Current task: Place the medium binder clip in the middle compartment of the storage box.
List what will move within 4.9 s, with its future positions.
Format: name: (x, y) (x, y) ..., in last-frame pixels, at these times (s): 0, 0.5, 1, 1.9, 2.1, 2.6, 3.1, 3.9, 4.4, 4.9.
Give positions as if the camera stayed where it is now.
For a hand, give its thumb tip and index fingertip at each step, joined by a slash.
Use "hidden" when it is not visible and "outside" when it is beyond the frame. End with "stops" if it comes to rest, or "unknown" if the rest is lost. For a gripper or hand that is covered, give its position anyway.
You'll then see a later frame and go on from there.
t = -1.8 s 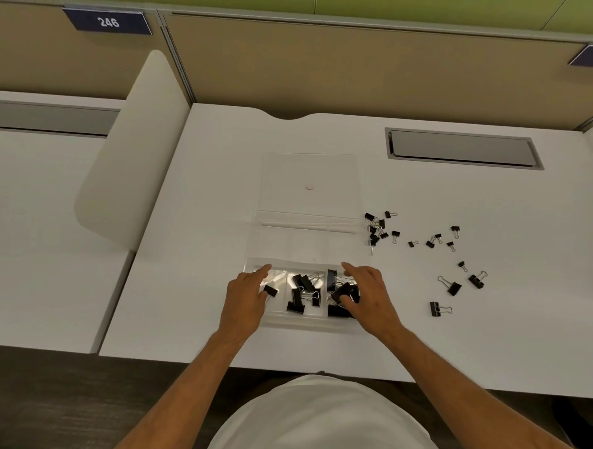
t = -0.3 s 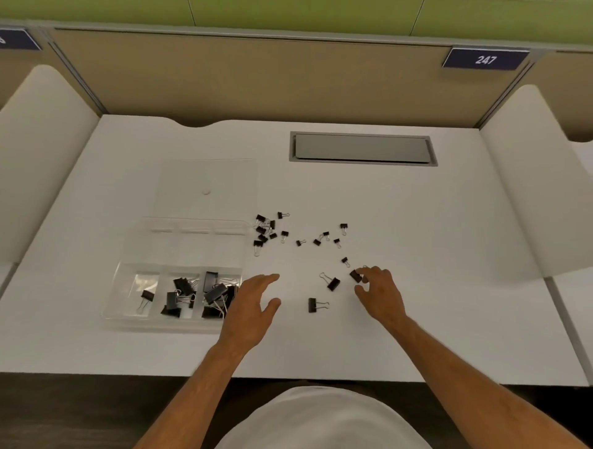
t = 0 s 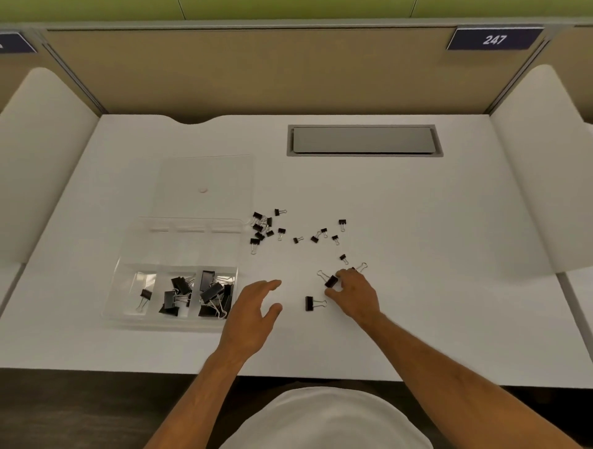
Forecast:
medium black binder clip: (331, 281) (316, 280) (313, 281) (236, 297) (196, 293) (131, 292) stops
medium black binder clip: (355, 270) (355, 270) (355, 271) (274, 276) (238, 273) (205, 284) (195, 281) (151, 281) stops
left hand: (277, 305)/(276, 282) (303, 291)/(299, 269) (301, 280)/(309, 277) (217, 294)/(237, 289) (175, 291)/(191, 284) (110, 298)/(118, 285) (118, 288)/(129, 275) (93, 295)/(99, 280) (134, 289)/(139, 273) (211, 278)/(217, 260)
right hand: (328, 288)/(337, 277) (313, 288)/(312, 274) (354, 275)/(348, 260) (273, 287)/(269, 271) (232, 286)/(229, 271) (189, 297)/(189, 280) (175, 294)/(175, 277) (134, 290)/(128, 269) (192, 287)/(190, 264) (257, 284)/(258, 259)

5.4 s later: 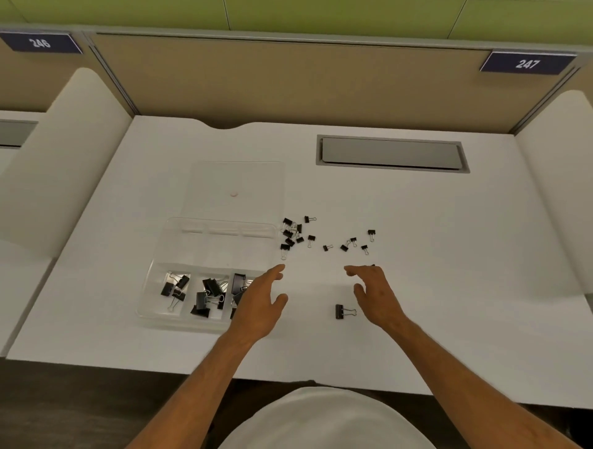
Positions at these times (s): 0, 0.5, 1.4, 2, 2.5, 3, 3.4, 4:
medium black binder clip: (340, 312) (340, 310) (344, 295) (336, 291) (286, 279) (201, 280) (167, 285) hidden
small black binder clip: (284, 247) (284, 247) (290, 262) (294, 273) (245, 279) (167, 281) (155, 281) (184, 277)
left hand: (285, 295)/(283, 265) (301, 285)/(302, 260) (292, 260)/(299, 254) (292, 280)/(298, 255) (244, 286)/(247, 258) (157, 288)/(154, 261) (143, 286)/(137, 261) (167, 280)/(162, 247)
right hand: (360, 289)/(349, 270) (340, 318)/(339, 304) (343, 301)/(342, 287) (335, 299)/(333, 283) (282, 291)/(283, 274) (194, 289)/(193, 272) (160, 290)/(158, 275) (174, 275)/(173, 259)

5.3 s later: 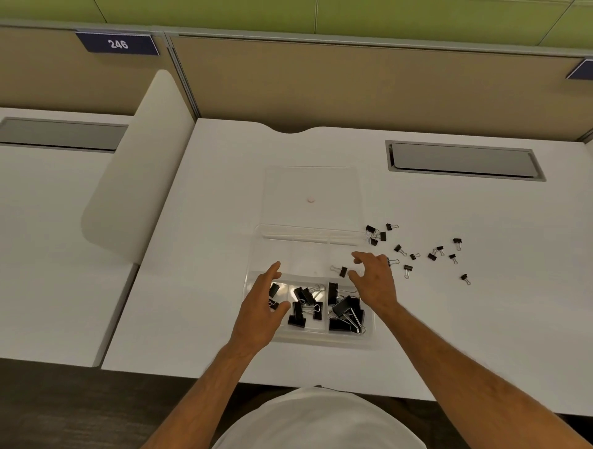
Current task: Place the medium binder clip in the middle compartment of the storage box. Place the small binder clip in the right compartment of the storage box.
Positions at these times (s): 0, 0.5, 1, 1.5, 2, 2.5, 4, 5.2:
small black binder clip: (373, 242) (373, 242) (373, 242) (373, 242) (373, 242) (373, 242) (430, 267) (366, 274)
small black binder clip: (371, 229) (371, 229) (371, 229) (371, 229) (376, 237) (382, 245) (394, 259) (312, 295)
left hand: (287, 304)/(277, 264) (336, 314)/(322, 280) (409, 321)/(393, 291) (401, 266)/(393, 246) (372, 235)/(372, 225) (383, 247)/(383, 238) (398, 263)/(400, 241) (321, 300)/(319, 270)
right hand: (353, 272)/(354, 256) (402, 299)/(402, 279) (446, 311)/(442, 289) (462, 307)/(458, 287) (461, 282)/(455, 268) (435, 264)/(429, 253) (434, 273)/(435, 253) (371, 280)/(373, 253)

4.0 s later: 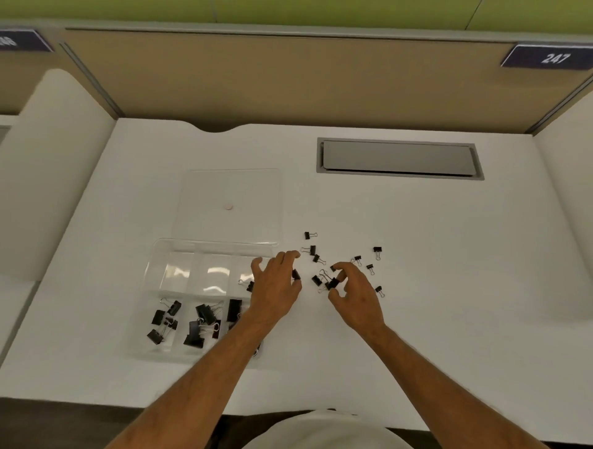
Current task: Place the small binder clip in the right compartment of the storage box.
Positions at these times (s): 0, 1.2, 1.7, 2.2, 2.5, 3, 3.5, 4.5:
small black binder clip: (334, 282) (265, 292) stops
small black binder clip: (296, 275) (200, 317) (199, 308) (247, 279) (253, 278) stops
left hand: (295, 280)/(298, 257) (201, 326)/(197, 295) (198, 317)/(193, 288) (239, 286)/(247, 262) (247, 288)/(254, 261) (231, 314)/(229, 286) (243, 329)/(238, 298) (307, 327)/(301, 295)
right hand: (332, 291)/(334, 269) (260, 301)/(263, 273) (258, 293)/(263, 262) (291, 309)/(296, 280) (300, 308)/(307, 278) (300, 322)/(308, 290) (309, 336)/(312, 302) (359, 333)/(359, 303)

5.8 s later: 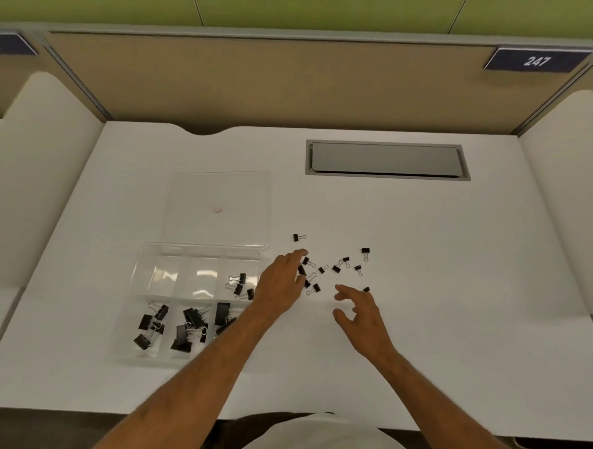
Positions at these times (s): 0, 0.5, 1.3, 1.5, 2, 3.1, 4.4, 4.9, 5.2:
small black binder clip: (301, 269) (296, 329) (244, 324) (235, 319) (246, 294) (240, 295) (243, 293) (250, 291) (252, 292)
left hand: (302, 275)/(305, 251) (301, 336)/(303, 300) (245, 329)/(247, 295) (235, 324)/(236, 290) (223, 314)/(218, 284) (222, 320)/(215, 286) (224, 325)/(217, 293) stops
right hand: (336, 313)/(337, 287) (308, 333)/(305, 313) (249, 330)/(245, 315) (239, 325)/(237, 311) (246, 302)/(250, 292) (258, 309)/(257, 289) (248, 317)/(237, 270) (248, 306)/(239, 263) (255, 301)/(250, 265)

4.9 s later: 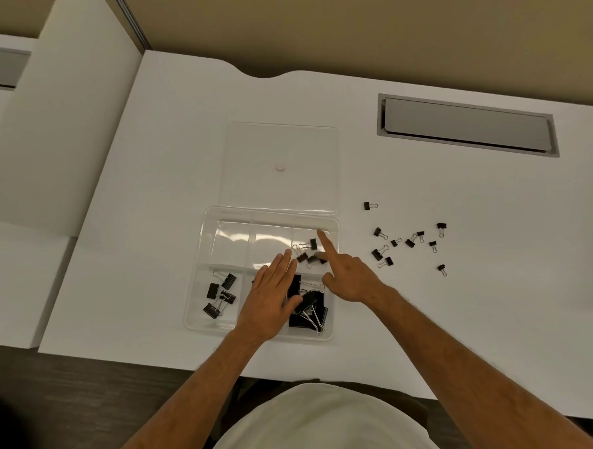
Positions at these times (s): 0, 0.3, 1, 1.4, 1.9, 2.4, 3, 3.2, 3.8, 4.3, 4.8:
small black binder clip: (377, 255) (377, 255) (377, 255) (377, 255) (377, 255) (378, 261) (378, 270) (381, 281) (313, 287) (269, 259) (262, 260)
small black binder clip: (410, 243) (410, 243) (410, 243) (410, 243) (410, 243) (410, 243) (413, 274) (420, 284) (386, 288) (336, 288) (309, 272)
left hand: (300, 292)/(293, 259) (300, 293)/(292, 259) (345, 290)/(338, 250) (398, 299)/(391, 260) (378, 261)/(384, 248) (375, 258)/(376, 250) (381, 276)/(380, 259) (385, 289)/(384, 269) (310, 294)/(313, 285) (267, 264)/(268, 247) (264, 263)/(264, 237)
right hand: (326, 276)/(319, 230) (338, 273)/(335, 234) (393, 304)/(394, 275) (431, 306)/(433, 279) (440, 294)/(438, 273) (430, 256)/(424, 241) (421, 277)/(415, 272) (424, 293)/(419, 280) (383, 298)/(381, 279) (335, 297)/(336, 274) (309, 279)/(304, 248)

